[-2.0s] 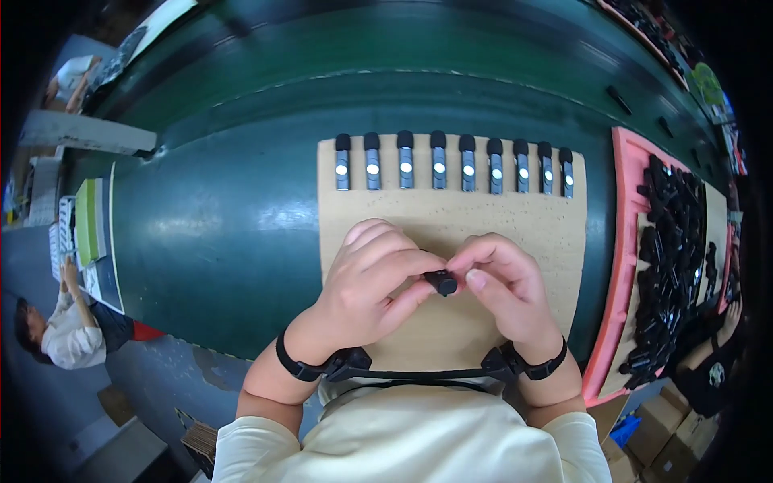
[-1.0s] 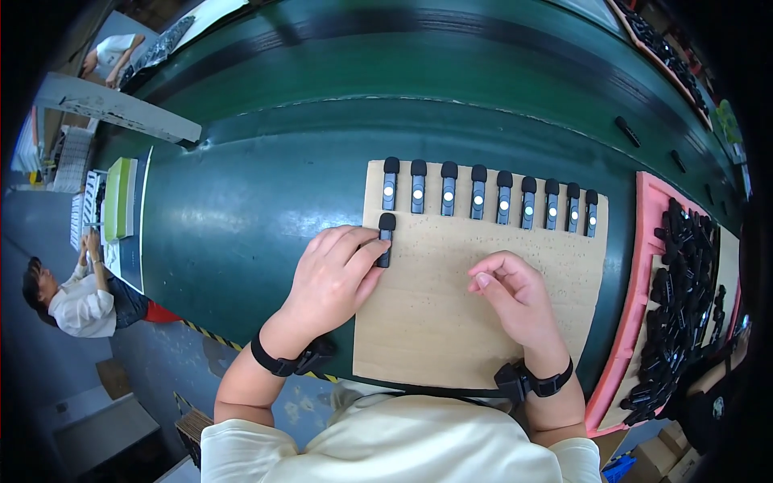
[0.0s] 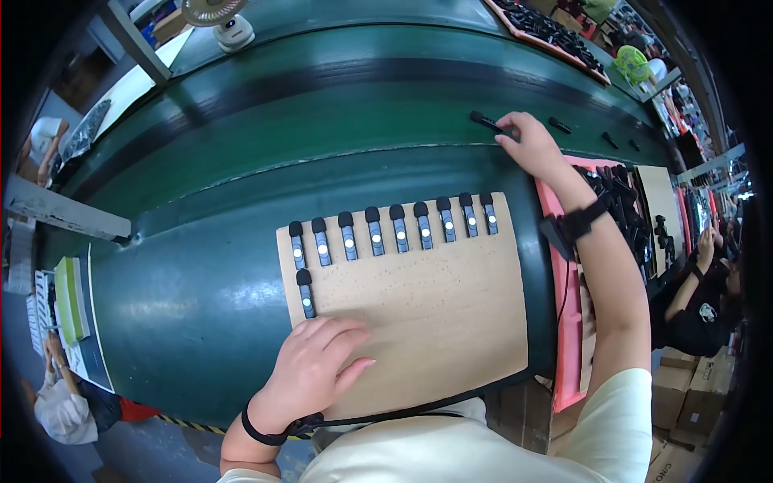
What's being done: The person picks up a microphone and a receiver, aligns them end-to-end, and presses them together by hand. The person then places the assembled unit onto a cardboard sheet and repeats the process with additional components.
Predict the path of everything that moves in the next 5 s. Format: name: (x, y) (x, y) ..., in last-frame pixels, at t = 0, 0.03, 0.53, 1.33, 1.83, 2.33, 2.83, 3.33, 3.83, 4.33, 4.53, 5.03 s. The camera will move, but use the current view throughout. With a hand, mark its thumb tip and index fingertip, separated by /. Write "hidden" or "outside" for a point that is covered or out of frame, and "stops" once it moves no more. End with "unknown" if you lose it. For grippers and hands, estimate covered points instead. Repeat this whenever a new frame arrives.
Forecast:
black clip-on microphone: (493, 124) (491, 123) (422, 193) (348, 348) (350, 353) (352, 348) (358, 337) (304, 385) (310, 337) (303, 323) stops
left hand: (366, 364)/(366, 338) (364, 362)/(364, 337) (345, 339)/(336, 307) (365, 352)/(357, 326) (366, 358)/(358, 336) (371, 349)/(366, 331) (375, 349)/(361, 325) (324, 428)/(310, 413) (328, 414)/(314, 396) (331, 383)/(313, 361) (326, 388)/(309, 359) unknown
right hand: (504, 137)/(504, 125) (503, 133)/(503, 122) (453, 200)/(443, 177) (385, 350)/(385, 322) (383, 356)/(383, 332) (380, 350)/(375, 334) (391, 329)/(390, 314) (335, 392)/(320, 390) (331, 359)/(317, 349) (347, 359)/(333, 341) (379, 347)/(364, 325) unknown

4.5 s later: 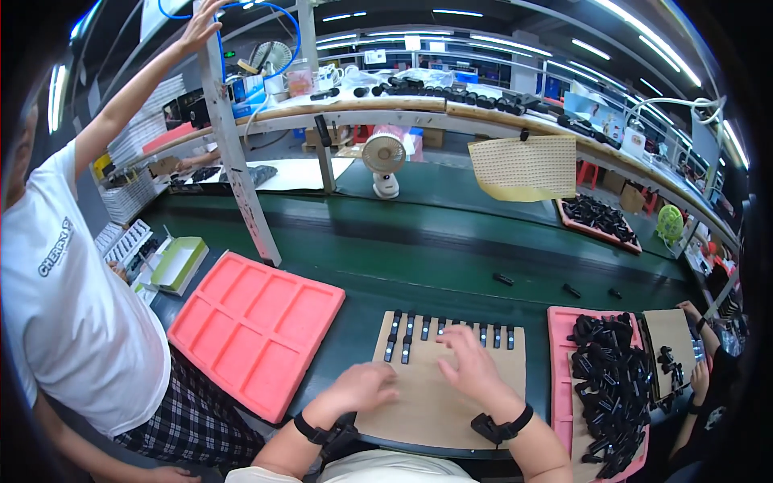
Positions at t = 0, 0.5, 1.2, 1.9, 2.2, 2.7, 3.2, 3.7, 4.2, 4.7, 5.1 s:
black clip-on microphone: (504, 279) (504, 279) (504, 279) (504, 279) (504, 279) (447, 273) (454, 278) (442, 363) (434, 374) (432, 375) (438, 380)
black clip-on microphone: (571, 290) (571, 290) (571, 290) (571, 290) (571, 290) (525, 290) (508, 293) (477, 381) (475, 398) (472, 400) (468, 411)
left hand: (395, 393)/(392, 375) (350, 63)/(383, 73) (441, 67)/(400, 49) (445, 106)/(427, 82) (460, 260)/(467, 247) (432, 277)/(439, 271) (441, 282)/(443, 279) (424, 370)/(433, 356) (427, 384)/(430, 363) (429, 387)/(430, 369) (425, 391)/(432, 375)
right hand: (441, 360)/(441, 339) (564, 102)/(539, 105) (496, 60)/(522, 78) (528, 76)/(538, 82) (544, 235)/(545, 224) (526, 296)/(529, 289) (506, 296)/(503, 284) (446, 380)/(452, 360) (442, 386)/(449, 369) (438, 389)/(444, 371) (436, 394)/(438, 372)

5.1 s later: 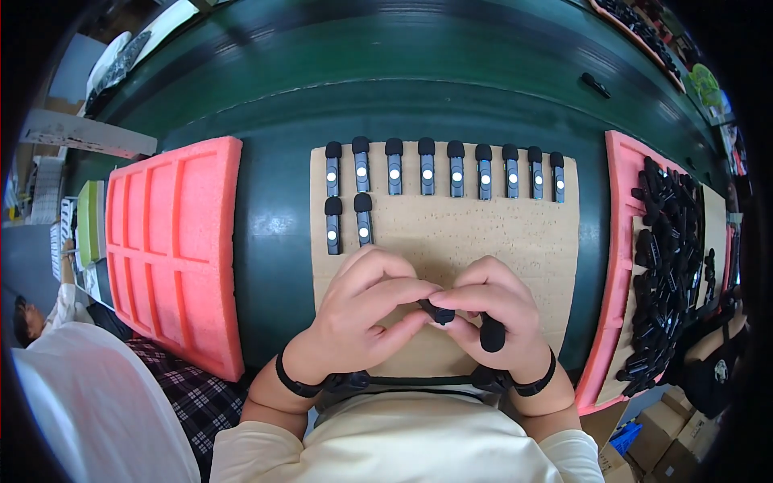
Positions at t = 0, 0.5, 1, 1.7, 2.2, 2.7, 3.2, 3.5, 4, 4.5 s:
black clip-on microphone: (436, 310) (391, 237) (400, 240) (398, 216) (399, 224) stops
black clip-on microphone: (492, 331) (495, 255) (493, 252) (482, 265) (448, 286) (448, 293) (439, 294) (431, 295) (429, 301) (435, 301)
left hand: (416, 313)/(425, 290) (382, 258)/(389, 240) (395, 278)/(405, 250) (398, 267)/(414, 237) (423, 302)/(433, 279) (427, 305)/(424, 277) (423, 304)/(421, 277) (421, 309)/(421, 280) (413, 307)/(425, 285) (422, 309)/(429, 284)
right hand: (436, 322)/(435, 297) (459, 251)/(453, 238) (457, 250)/(451, 239) (448, 270)/(447, 239) (439, 301)/(445, 259) (435, 305)/(443, 280) (439, 313)/(441, 284) (439, 309)/(437, 282) (439, 311)/(440, 284) (440, 316)/(442, 291)

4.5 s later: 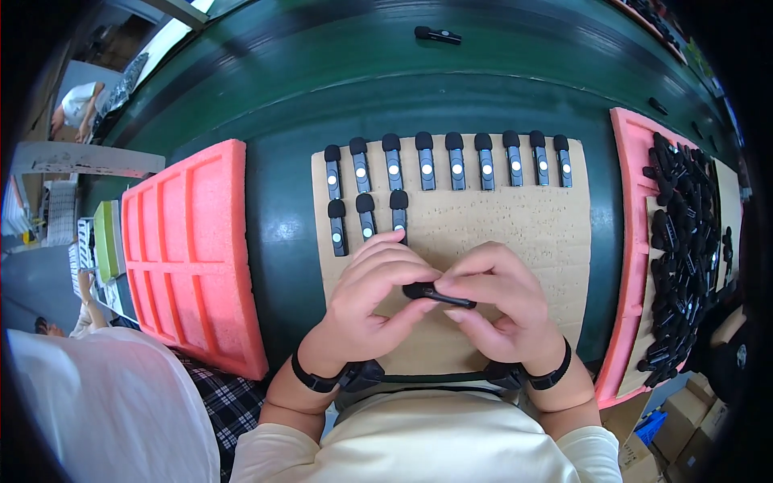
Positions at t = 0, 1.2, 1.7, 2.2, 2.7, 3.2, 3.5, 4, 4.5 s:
black clip-on microphone: (438, 295) (435, 230) (438, 213) stops
black clip-on microphone: (438, 35) (438, 35) (438, 35) (438, 35) (329, 53) (328, 66) (463, 225) (458, 267) (456, 277)
left hand: (430, 303)/(434, 278) (445, 307)/(416, 303) (438, 284)/(411, 282) (306, 88)/(294, 87) (325, 68)/(331, 55) (354, 81)/(350, 61) (439, 248)/(440, 226) (448, 282)/(449, 254) (442, 297)/(440, 264)
right hand: (447, 309)/(446, 284) (451, 263)/(438, 245) (460, 255)/(449, 228) (463, 249)/(451, 232) (460, 255)/(451, 240) (470, 244)/(463, 230) (481, 240)/(481, 216) (467, 277)/(472, 250) (465, 290)/(469, 263)

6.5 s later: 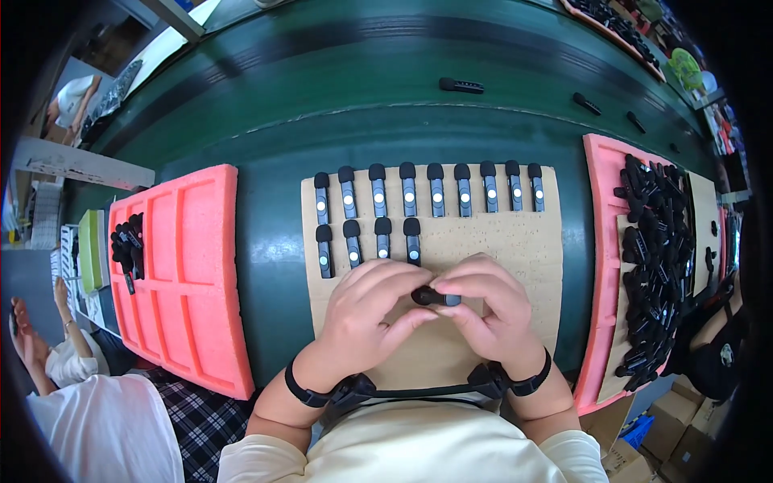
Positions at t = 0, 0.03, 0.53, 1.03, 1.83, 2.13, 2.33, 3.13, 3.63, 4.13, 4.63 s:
black clip-on microphone: (436, 297) (437, 293) (438, 255) (444, 251) stops
black clip-on microphone: (587, 104) (587, 104) (587, 104) (587, 104) (587, 104) (536, 85) (512, 79) (357, 142) (479, 276) (480, 294) (483, 296)
black clip-on microphone: (461, 86) (461, 86) (461, 86) (461, 86) (461, 86) (461, 86) (461, 86) (324, 159) (398, 303) (411, 300) (415, 299)
left hand: (430, 314)/(426, 290) (430, 313)/(424, 289) (423, 329)/(405, 318) (421, 327)/(402, 317) (420, 332)/(405, 320) (426, 334)/(403, 325) (425, 331)/(409, 320) (387, 297)/(375, 284) (397, 301)/(389, 278) (396, 315)/(380, 290) (399, 316)/(392, 293)
right hand: (440, 308)/(443, 291) (440, 304)/(444, 286) (448, 288)/(445, 274) (451, 290)/(446, 273) (505, 193)/(510, 172) (542, 98)/(538, 80) (528, 90)/(520, 76) (368, 171)/(381, 153) (462, 289)/(459, 258) (465, 314)/(458, 282) (463, 316)/(471, 287)

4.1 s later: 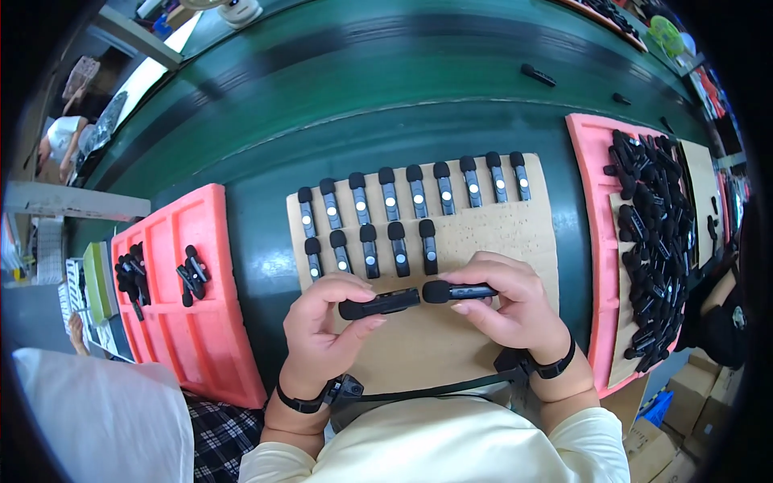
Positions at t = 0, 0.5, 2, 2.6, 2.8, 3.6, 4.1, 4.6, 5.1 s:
black clip-on microphone: (459, 291) (462, 293) (460, 297) (439, 322) (441, 311) (456, 239) stops
black clip-on microphone: (379, 303) (386, 311) (405, 315) (421, 321) (419, 314) (427, 322) (413, 318) (484, 246) (484, 230)
left hand: (385, 318)/(366, 295) (389, 319)/(379, 296) (397, 321)/(397, 298) (412, 326)/(417, 306) (410, 323)/(412, 302) (426, 336)/(421, 315) (420, 334)/(411, 309) (424, 340)/(417, 317) (426, 342)/(420, 317)
right hand: (454, 311)/(444, 280) (453, 313)/(456, 284) (467, 309)/(464, 287) (440, 322)/(433, 310) (443, 314)/(440, 300) (470, 275)/(465, 259) (427, 343)/(419, 319) (496, 281)/(492, 269) (493, 270)/(489, 254)

